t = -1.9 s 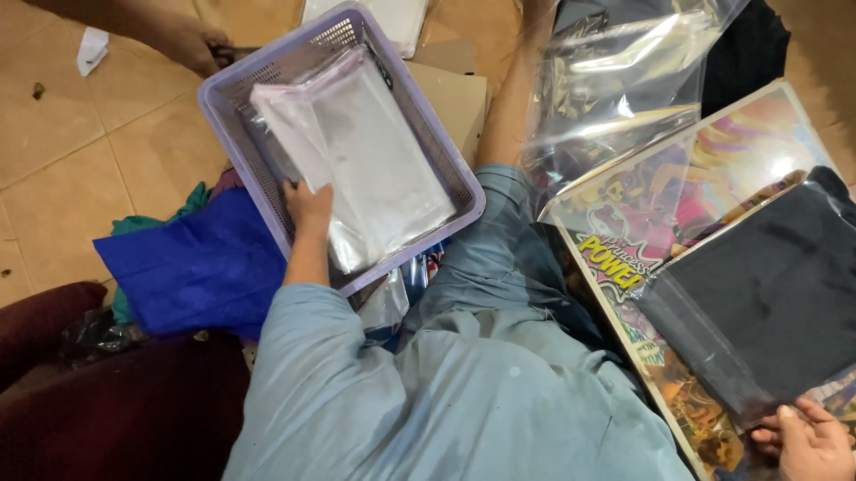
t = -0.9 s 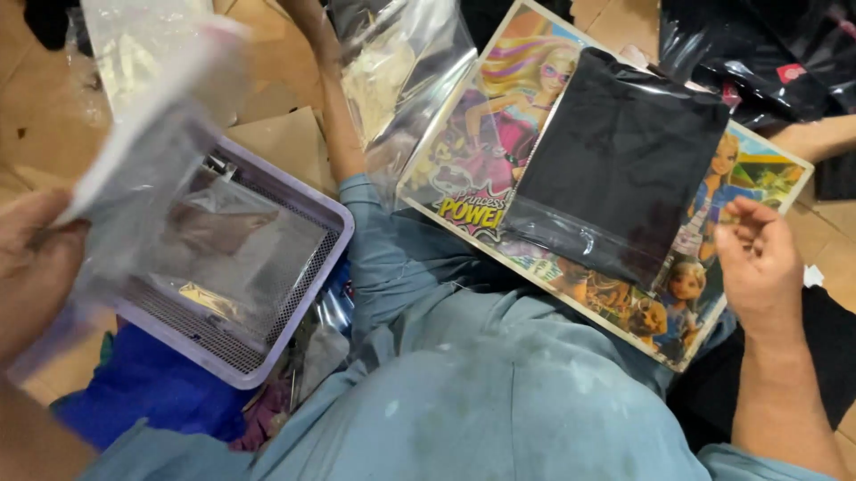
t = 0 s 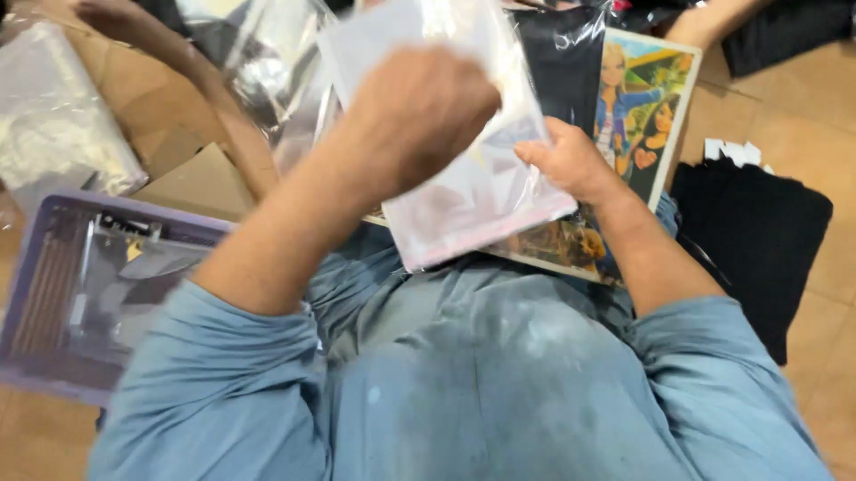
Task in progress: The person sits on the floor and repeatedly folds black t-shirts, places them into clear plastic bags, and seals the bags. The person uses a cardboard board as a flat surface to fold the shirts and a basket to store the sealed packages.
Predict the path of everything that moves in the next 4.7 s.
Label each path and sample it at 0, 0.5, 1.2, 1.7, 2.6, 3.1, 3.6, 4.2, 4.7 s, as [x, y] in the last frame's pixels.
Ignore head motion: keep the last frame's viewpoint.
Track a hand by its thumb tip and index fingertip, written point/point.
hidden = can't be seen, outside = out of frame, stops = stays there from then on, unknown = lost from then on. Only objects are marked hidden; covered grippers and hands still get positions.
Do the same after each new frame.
stack of clear plastic bags: [461, 154] [447, 129] [442, 124] [445, 124] [442, 121] [440, 123] [425, 95] [412, 147] [111, 257]
left hand: [477, 105]/[468, 112] [475, 208]/[465, 201] [474, 190]/[469, 187] [468, 188]/[463, 183] [385, 250]/[371, 223] [412, 233]/[418, 228] [365, 197]/[402, 192] [398, 162]/[400, 134] [76, 302]/[53, 301]
right hand: [518, 146]/[525, 139] [523, 148]/[527, 138] [493, 208]/[492, 197] [489, 217]/[495, 210] [486, 228]/[493, 206] [471, 253]/[439, 202] [491, 176]/[492, 169] [474, 231]/[440, 217] [528, 187]/[522, 155]

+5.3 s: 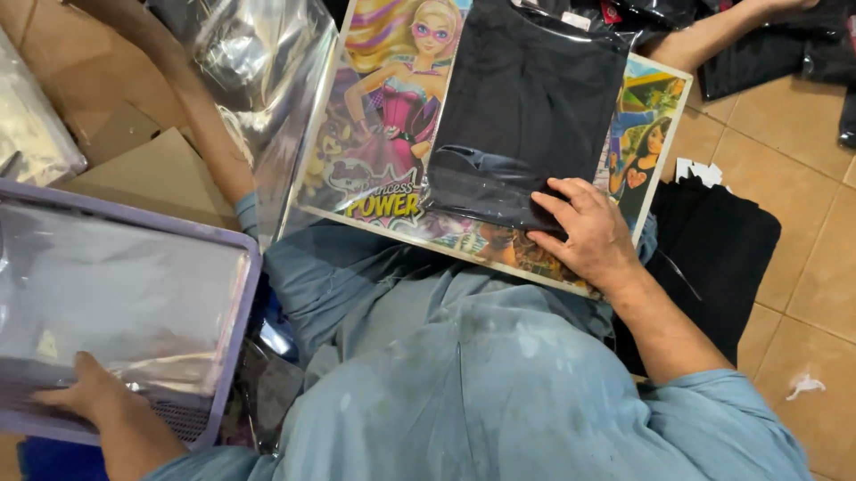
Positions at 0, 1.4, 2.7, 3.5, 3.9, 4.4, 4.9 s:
bagged black t-shirt: [528, 114] [605, 92] hidden hidden hidden hidden hidden
clear plastic bag: [308, 134] [267, 51] [516, 138] [494, 153] [508, 149] [478, 134] [519, 141]
left hand: [76, 353]/[31, 397] [241, 176]/[253, 180] [470, 207]/[476, 188] [410, 160]/[419, 154] [459, 218]/[474, 190] [484, 196]/[485, 179] [490, 211]/[490, 184]
right hand: [531, 235]/[536, 194] [729, 97]/[731, 49] [519, 239]/[516, 220] [533, 224]/[534, 200] [499, 244]/[491, 216] [488, 262]/[481, 232] [502, 255]/[496, 228]

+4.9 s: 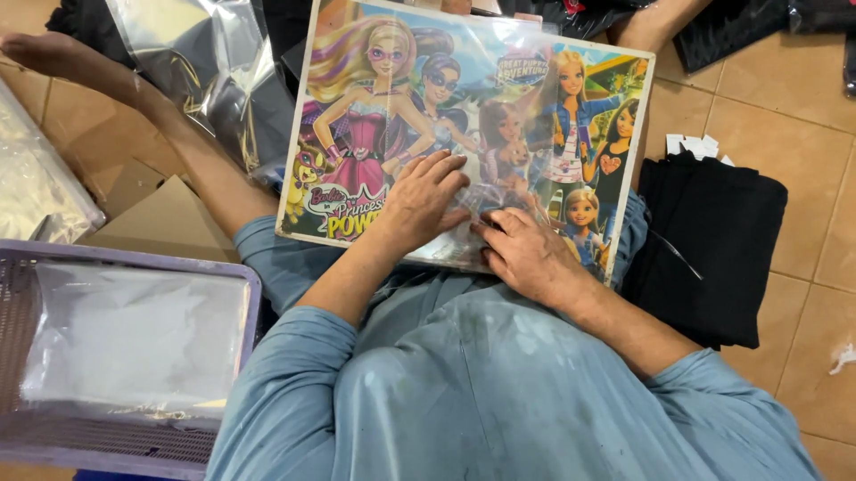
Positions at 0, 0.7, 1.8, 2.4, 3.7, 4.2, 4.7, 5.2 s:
clear plastic bag: [475, 140] [462, 143] [484, 143] [488, 146] [477, 160] [478, 151] [494, 142] [519, 152]
left hand: [467, 211]/[463, 184] [398, 151]/[405, 129] [443, 200]/[434, 192] [445, 229]/[450, 221] [398, 227]/[413, 216] [426, 195]/[438, 177] [473, 211]/[458, 196] [485, 204]/[476, 202]
right hand: [483, 254]/[474, 228] [507, 238]/[503, 224] [501, 236]/[489, 221] [486, 235]/[478, 216] [516, 184]/[506, 158] [506, 231]/[498, 210] [497, 246]/[492, 226] [487, 235]/[489, 189]

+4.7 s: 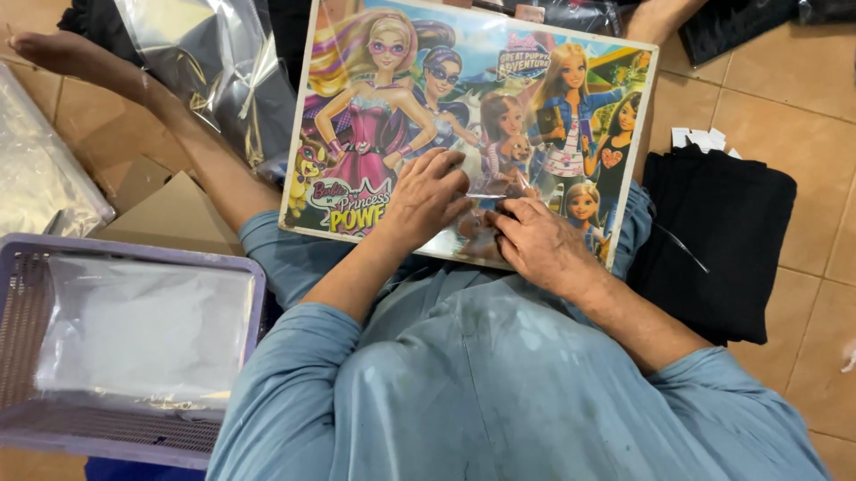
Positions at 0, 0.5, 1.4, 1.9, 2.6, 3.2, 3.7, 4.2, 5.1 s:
clear plastic bag: [495, 134] [519, 142] [482, 141] [504, 140] [506, 139] [483, 146] [465, 139] [422, 56] [415, 122]
folded black t-shirt: [712, 243] [712, 243] [712, 243] [712, 243] [721, 246] outside [740, 100] [461, 179] [545, 170]
left hand: [474, 203]/[460, 188] [486, 195]/[476, 193] [458, 193]/[454, 170] [462, 191]/[453, 185] [467, 198]/[458, 188] [474, 208]/[459, 192] [462, 202]/[465, 169] [440, 215]/[417, 163] [441, 182]/[438, 134]
right hand: [498, 238]/[493, 219] [487, 226]/[489, 180] [482, 248]/[476, 211] [561, 220]/[562, 190] [772, 266]/[790, 277] outside outside [525, 177]/[528, 148] [599, 177]/[589, 142]

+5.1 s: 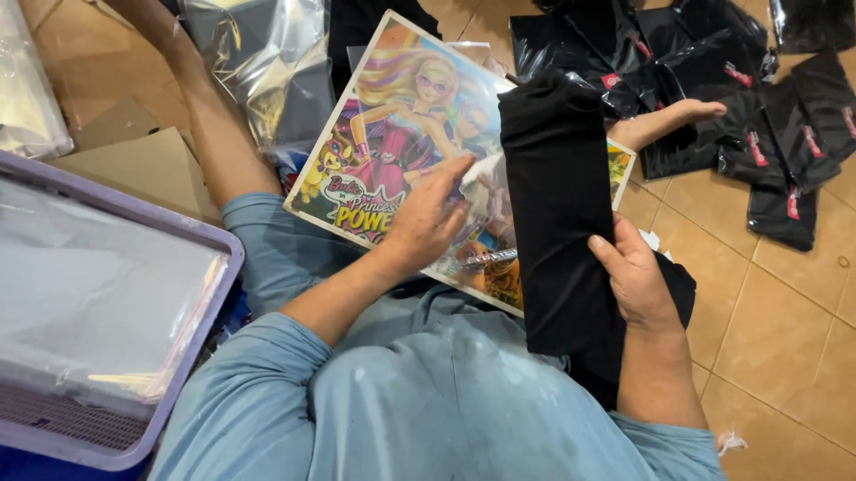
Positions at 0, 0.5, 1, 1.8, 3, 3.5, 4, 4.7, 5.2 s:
clear plastic bag: [448, 147] [431, 136] [437, 137] [484, 169] [495, 155] [504, 142] [507, 121] [474, 104] [489, 106]
folded black t-shirt: [562, 214] [546, 219] [517, 213] [586, 275] [551, 288] [539, 265] [517, 225] [489, 200] [487, 200]
left hand: [462, 203]/[474, 161] [469, 190]/[476, 166] [484, 200]/[489, 194] [469, 225]/[464, 214] [463, 174]/[461, 165] [494, 191]/[491, 183] [444, 197]/[441, 199] [428, 212]/[431, 215] [428, 221]/[425, 199]
right hand: [591, 235]/[587, 205] [581, 234]/[575, 201] [545, 225]/[541, 196] [626, 284]/[612, 251] [573, 277]/[558, 250] [547, 249]/[537, 226] [540, 234]/[535, 218] [534, 209]/[535, 183] [537, 222]/[548, 203]

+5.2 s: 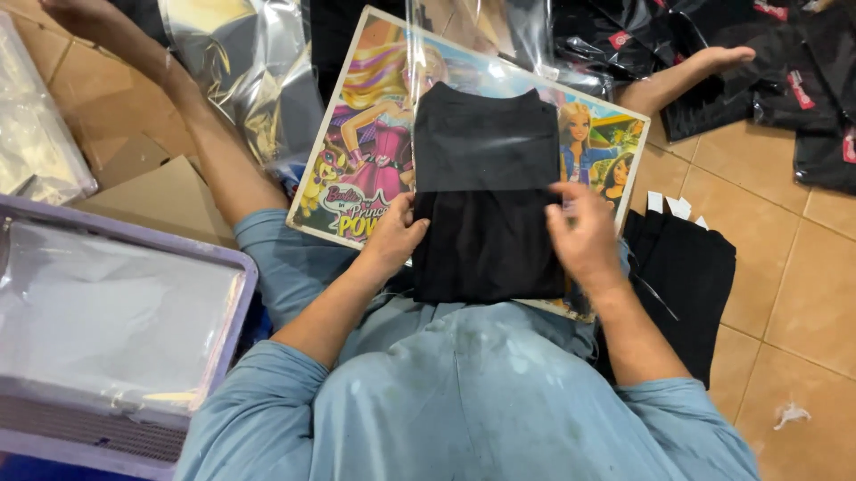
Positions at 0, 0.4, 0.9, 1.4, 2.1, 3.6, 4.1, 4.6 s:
clear plastic bag: [481, 94] [481, 73] [479, 96] [472, 107] [475, 130] stops
folded black t-shirt: [487, 194] [475, 199] [479, 203] [464, 210] [466, 211] [476, 122] stops
left hand: [432, 221]/[428, 198] [416, 223]/[420, 204] [419, 222]/[412, 193] [407, 234]/[406, 222] [391, 240]/[391, 245] [413, 236]/[412, 232] [422, 224]/[444, 211] [430, 225]/[451, 211]
right hand: [545, 209]/[554, 188] [431, 180]/[441, 137] [545, 199]/[561, 160] [536, 221]/[535, 226] [522, 256]/[523, 256] [569, 213]/[569, 203] [495, 215]/[491, 204] [462, 253]/[469, 251]

